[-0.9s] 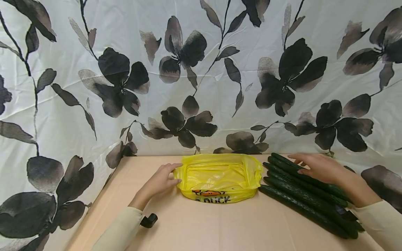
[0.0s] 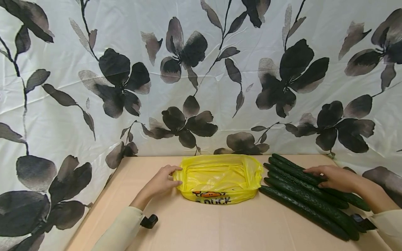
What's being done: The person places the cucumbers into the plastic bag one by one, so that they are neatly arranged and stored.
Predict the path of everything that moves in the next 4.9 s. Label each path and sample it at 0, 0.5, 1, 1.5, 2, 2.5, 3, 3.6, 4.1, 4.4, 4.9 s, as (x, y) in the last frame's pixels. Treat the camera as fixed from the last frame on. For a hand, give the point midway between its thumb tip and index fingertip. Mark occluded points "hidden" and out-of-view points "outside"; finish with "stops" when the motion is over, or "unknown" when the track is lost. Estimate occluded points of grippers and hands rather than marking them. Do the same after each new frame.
dark green cucumber: (325, 180) (325, 180) (327, 183) (327, 182) (326, 182) (318, 180) (310, 177) (300, 173) (288, 168) (281, 165) (263, 159)
right hand: (312, 181) (313, 183) (316, 184) (318, 183) (316, 183) (311, 180) (302, 174) (289, 171) (279, 166) (271, 163) (255, 157)

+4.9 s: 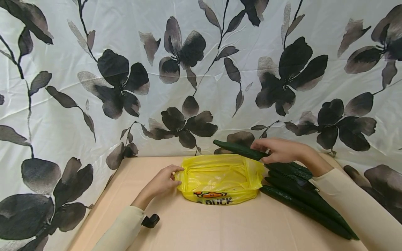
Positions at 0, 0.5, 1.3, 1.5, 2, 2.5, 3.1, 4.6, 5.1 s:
dark green cucumber: (263, 158) (247, 156) (216, 162) (214, 166) (217, 171) (219, 174) (219, 180) (221, 189) (222, 189)
right hand: (255, 156) (239, 157) (218, 165) (217, 170) (220, 175) (222, 178) (221, 183) (223, 191) (228, 189)

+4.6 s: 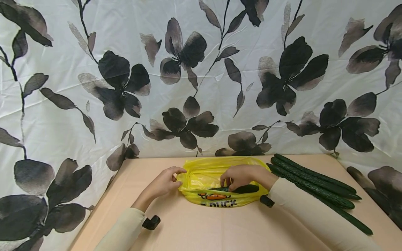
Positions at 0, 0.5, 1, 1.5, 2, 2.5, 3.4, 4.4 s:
right hand: (224, 191) (230, 190) (236, 186) (246, 180) (260, 173) (275, 169) (291, 166) (303, 167)

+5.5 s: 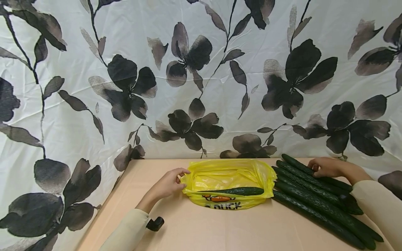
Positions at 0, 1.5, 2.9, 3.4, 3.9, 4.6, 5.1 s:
dark green cucumber: (320, 175) (302, 166) (273, 164) (260, 162) (246, 166) (230, 172) (226, 177)
right hand: (312, 174) (292, 164) (266, 164) (255, 164) (241, 167) (227, 173) (222, 178)

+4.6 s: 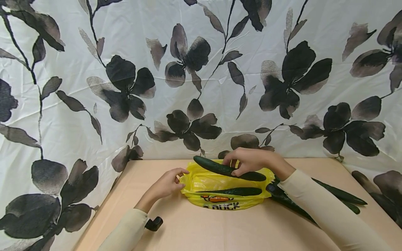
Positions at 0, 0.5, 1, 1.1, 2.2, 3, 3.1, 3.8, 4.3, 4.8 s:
dark green cucumber: (229, 171) (225, 176) (225, 185) stops
right hand: (226, 172) (221, 177) (219, 185) (218, 186) (217, 187) (217, 187) (218, 187) (227, 182) (240, 180) (252, 176)

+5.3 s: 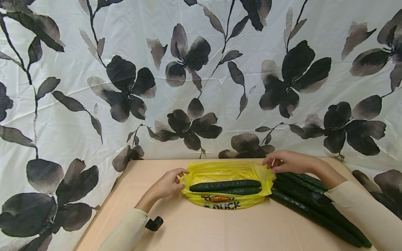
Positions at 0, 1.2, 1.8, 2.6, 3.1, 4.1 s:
right hand: (267, 169) (290, 169) (297, 170) (301, 174) stops

